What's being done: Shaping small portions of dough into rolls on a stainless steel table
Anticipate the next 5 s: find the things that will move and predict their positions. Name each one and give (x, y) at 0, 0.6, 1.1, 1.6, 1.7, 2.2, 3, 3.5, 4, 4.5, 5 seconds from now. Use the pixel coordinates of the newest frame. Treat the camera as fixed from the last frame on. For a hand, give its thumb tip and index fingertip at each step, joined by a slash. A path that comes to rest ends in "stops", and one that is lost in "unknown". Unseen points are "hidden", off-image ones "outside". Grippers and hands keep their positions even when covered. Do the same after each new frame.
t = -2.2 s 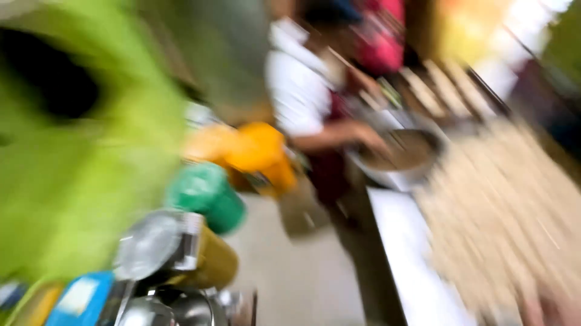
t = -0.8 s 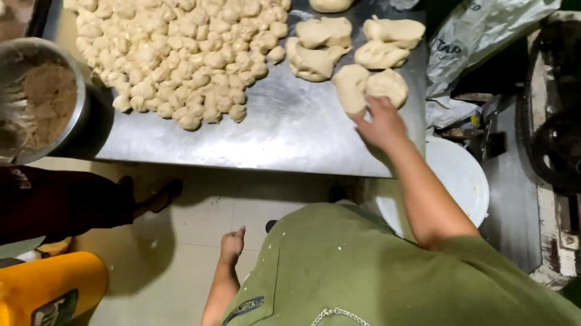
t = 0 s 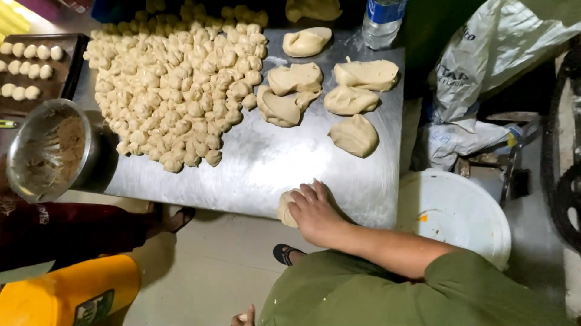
oval lump of dough: (290, 209) (260, 158) (267, 198) (258, 161) (259, 161) (277, 181) (229, 193) (197, 201) (233, 165) (205, 185) (206, 186)
left hand: (252, 302)/(246, 313) (243, 268)/(235, 258) (251, 234)/(245, 204) (253, 134)/(240, 119) (257, 150)/(246, 130) (276, 191)/(272, 172) (236, 189)/(236, 178) (210, 178)/(198, 168) (245, 166)/(244, 164) (218, 168)/(201, 155) (237, 181)/(233, 181)
right hand: (309, 220)/(293, 205) (229, 141)/(230, 113) (262, 228)/(252, 200) (256, 140)/(272, 110) (263, 155)/(274, 122) (301, 171)/(297, 165) (204, 188)/(223, 158) (194, 151)/(183, 130) (234, 152)/(222, 153) (191, 194)/(194, 181) (207, 169)/(214, 171)

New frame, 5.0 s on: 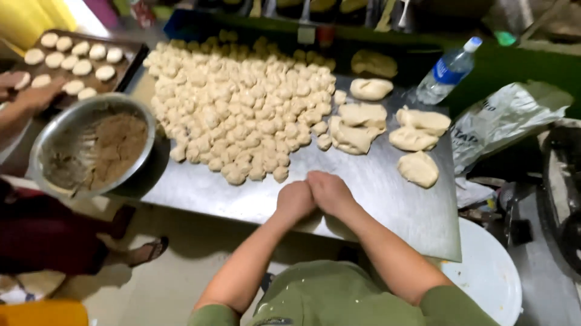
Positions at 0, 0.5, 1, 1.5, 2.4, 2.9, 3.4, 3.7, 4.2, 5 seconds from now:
oval lump of dough: (297, 194) (302, 195) (295, 204) (288, 213) hidden hidden hidden (286, 192) (307, 184) (308, 249)
folded lump of dough: (352, 137) (352, 137) (352, 137) (352, 137) (352, 137) (352, 137) (352, 137) (352, 137) (356, 139) (348, 197)
left hand: (320, 194)/(309, 196) (313, 201)/(294, 163) (298, 201)/(294, 201) (299, 212)/(289, 171) (308, 208)/(296, 178) (301, 194)/(295, 189) (288, 212)/(284, 216) (294, 189)/(283, 187) (316, 178)/(309, 168) (326, 247)/(307, 247)
right hand: (309, 176)/(305, 180) (303, 176)/(310, 181) (291, 186)/(307, 197) (289, 199)/(290, 204) (301, 195)/(302, 193) (299, 185)/(296, 191) (283, 210)/(292, 220) (338, 175)/(369, 156) (338, 155)/(345, 135) (350, 191)/(358, 168)

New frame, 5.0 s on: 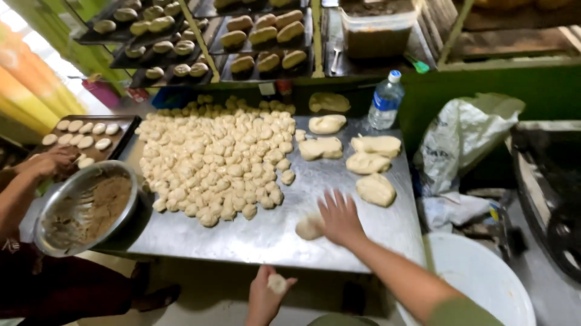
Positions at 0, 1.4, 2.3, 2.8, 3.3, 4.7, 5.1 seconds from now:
folded lump of dough: (311, 226) (305, 221) (282, 233) (237, 238) (221, 231) (224, 234) (188, 240)
left hand: (294, 279)/(276, 281) (269, 207)/(240, 203) (248, 229)/(238, 240) (275, 243)/(263, 217) (255, 223)/(259, 224) (227, 233)/(222, 233) (204, 241)/(193, 226)
right hand: (312, 221)/(319, 198) (317, 208)/(322, 183) (322, 214)/(320, 212) (258, 243)/(258, 238) (237, 227)/(254, 222) (247, 256)/(243, 249) (223, 223)/(218, 207)

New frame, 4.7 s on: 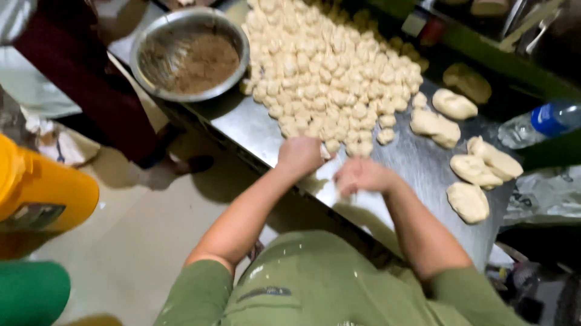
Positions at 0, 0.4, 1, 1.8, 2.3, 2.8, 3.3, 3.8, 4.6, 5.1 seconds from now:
folded lump of dough: (320, 156) (302, 144) (295, 156) (287, 168) (244, 141) (298, 139) (262, 134) (258, 152) (261, 147) (264, 144)
left hand: (324, 157)/(314, 152) (322, 155)/(307, 131) (337, 147)/(328, 153) (308, 157)/(304, 138) (292, 114)/(274, 110) (307, 150)/(295, 141) (294, 139)/(272, 116) (288, 146)/(285, 147) (295, 156)/(287, 155) (270, 154)/(257, 129)
right hand: (338, 191)/(335, 181) (338, 148)/(339, 128) (333, 140)/(329, 129) (305, 143)/(302, 143) (296, 156)/(293, 152) (315, 131)/(301, 123) (288, 133)/(290, 119) (271, 124)/(278, 138) (282, 129)/(280, 140) (267, 134)/(260, 117)

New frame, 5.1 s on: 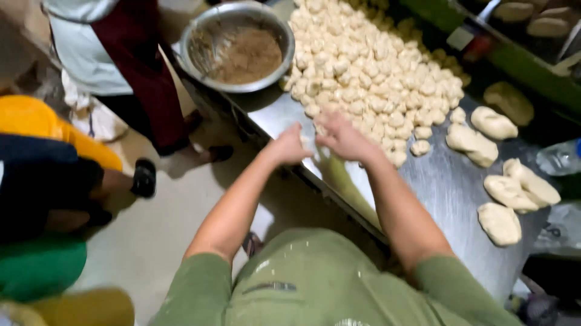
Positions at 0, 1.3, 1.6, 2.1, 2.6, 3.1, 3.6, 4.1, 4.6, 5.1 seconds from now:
folded lump of dough: (307, 145) (324, 202) (301, 226) (264, 265) (265, 284) hidden hidden hidden hidden hidden
rounded lump of dough: (499, 224) (499, 224) (499, 224) (499, 224) (499, 224) (495, 216) (451, 264) (446, 213) (446, 231) (440, 236)
left hand: (313, 155)/(301, 129) (331, 212)/(322, 167) (313, 221)/(306, 220) (287, 273)/(263, 255) (275, 285)/(276, 273) (382, 128)/(361, 88) (376, 249)/(372, 230) (403, 261)/(402, 239) (471, 227)/(470, 198) (434, 242)/(446, 218)
right hand: (315, 136)/(310, 119) (319, 203)/(313, 193) (306, 206)/(308, 215) (312, 245)/(308, 208) (449, 238)/(460, 226) (486, 226)/(516, 219) (460, 287)/(465, 257) (442, 178)/(460, 173) (451, 222)/(457, 204) (446, 245)/(462, 226)

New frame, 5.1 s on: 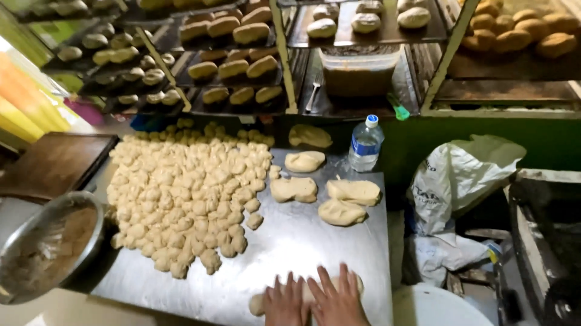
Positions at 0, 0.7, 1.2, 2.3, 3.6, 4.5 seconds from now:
rounded lump of dough: (307, 295) (302, 296) (251, 280) (264, 283) hidden hidden
left hand: (310, 302)/(301, 275) outside/(265, 300) (237, 275)/(222, 251) (237, 311)/(225, 297) (220, 252)/(226, 265) (239, 260)/(235, 263)
right hand: (310, 304)/(308, 278) (332, 311)/(333, 278) (242, 270)/(253, 239) (289, 249)/(301, 220) (204, 259)/(226, 262) (215, 256)/(219, 255)

